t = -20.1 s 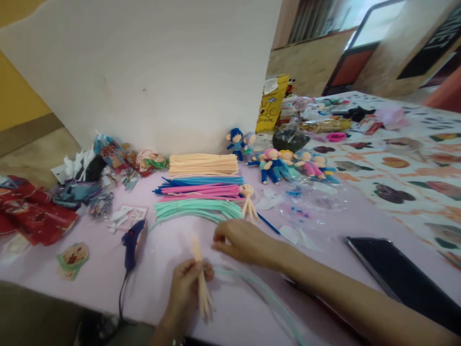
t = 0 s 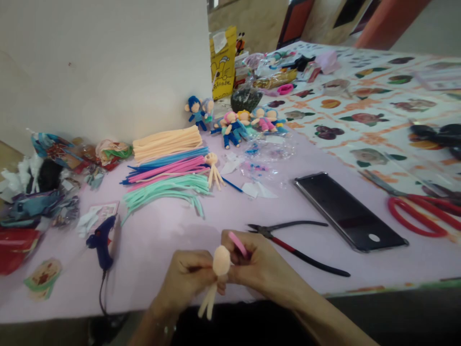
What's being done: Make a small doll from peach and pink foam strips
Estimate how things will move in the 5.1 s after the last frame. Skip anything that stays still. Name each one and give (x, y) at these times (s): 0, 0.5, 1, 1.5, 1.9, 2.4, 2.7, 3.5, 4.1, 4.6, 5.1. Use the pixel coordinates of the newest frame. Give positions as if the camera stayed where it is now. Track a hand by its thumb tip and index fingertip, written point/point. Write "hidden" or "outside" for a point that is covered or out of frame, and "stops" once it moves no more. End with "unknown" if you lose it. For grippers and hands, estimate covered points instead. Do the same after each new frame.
peach foam strip doll body: (218, 276) (211, 260) (197, 250) (203, 254) (202, 257) (202, 256) (199, 260) (200, 265) (201, 267) (200, 267) (206, 283)
pink foam strip: (239, 244) (238, 243) (213, 251) (220, 252) (224, 256) (225, 256) (224, 253) (227, 257) (227, 255) (225, 252) (255, 228)
left hand: (222, 268)/(225, 285) (212, 250)/(216, 267) (198, 240)/(203, 250) (204, 248)/(207, 260) (203, 249)/(209, 261) (200, 247)/(208, 261) (195, 243)/(199, 261) (198, 246)/(200, 258) (202, 249)/(206, 262) (196, 244)/(200, 255) (206, 275)/(205, 279)
right hand: (208, 268)/(229, 273) (211, 250)/(217, 258) (214, 245)/(214, 258) (210, 245)/(210, 259) (209, 248)/(206, 257) (209, 247)/(206, 258) (208, 248)/(204, 260) (205, 251)/(201, 260) (203, 255)/(203, 261) (201, 255)/(207, 262) (209, 257)/(214, 271)

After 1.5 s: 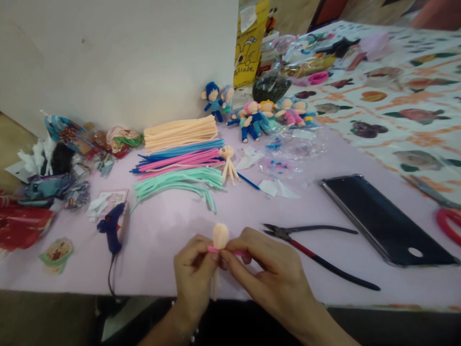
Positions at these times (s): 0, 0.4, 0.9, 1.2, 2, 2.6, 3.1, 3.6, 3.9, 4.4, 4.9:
peach foam strip doll body: (218, 253) (217, 255) (217, 255) (214, 258) (216, 264) (217, 267) (214, 265) (223, 284) (234, 277) (237, 252) (215, 241)
pink foam strip: (238, 253) (242, 257) (244, 257) (243, 254) (246, 259) (247, 257) (244, 253) (284, 231) (221, 213) (177, 235) (189, 296)
left hand: (218, 246)/(222, 258) (218, 247)/(223, 260) (216, 245)/(223, 260) (211, 240)/(213, 259) (215, 245)/(214, 256) (219, 248)/(220, 261) (212, 241)/(214, 252) (223, 276)/(220, 278) (230, 278)/(221, 278) (229, 253)/(225, 262) (225, 242)/(220, 253)
right hand: (228, 245)/(227, 259) (227, 247)/(223, 257) (227, 246)/(223, 258) (225, 247)/(220, 259) (222, 250)/(218, 259) (221, 254)/(220, 261) (218, 254)/(225, 263) (228, 257)/(232, 272) (233, 256)/(231, 265) (230, 247)/(224, 263) (216, 244)/(217, 250)

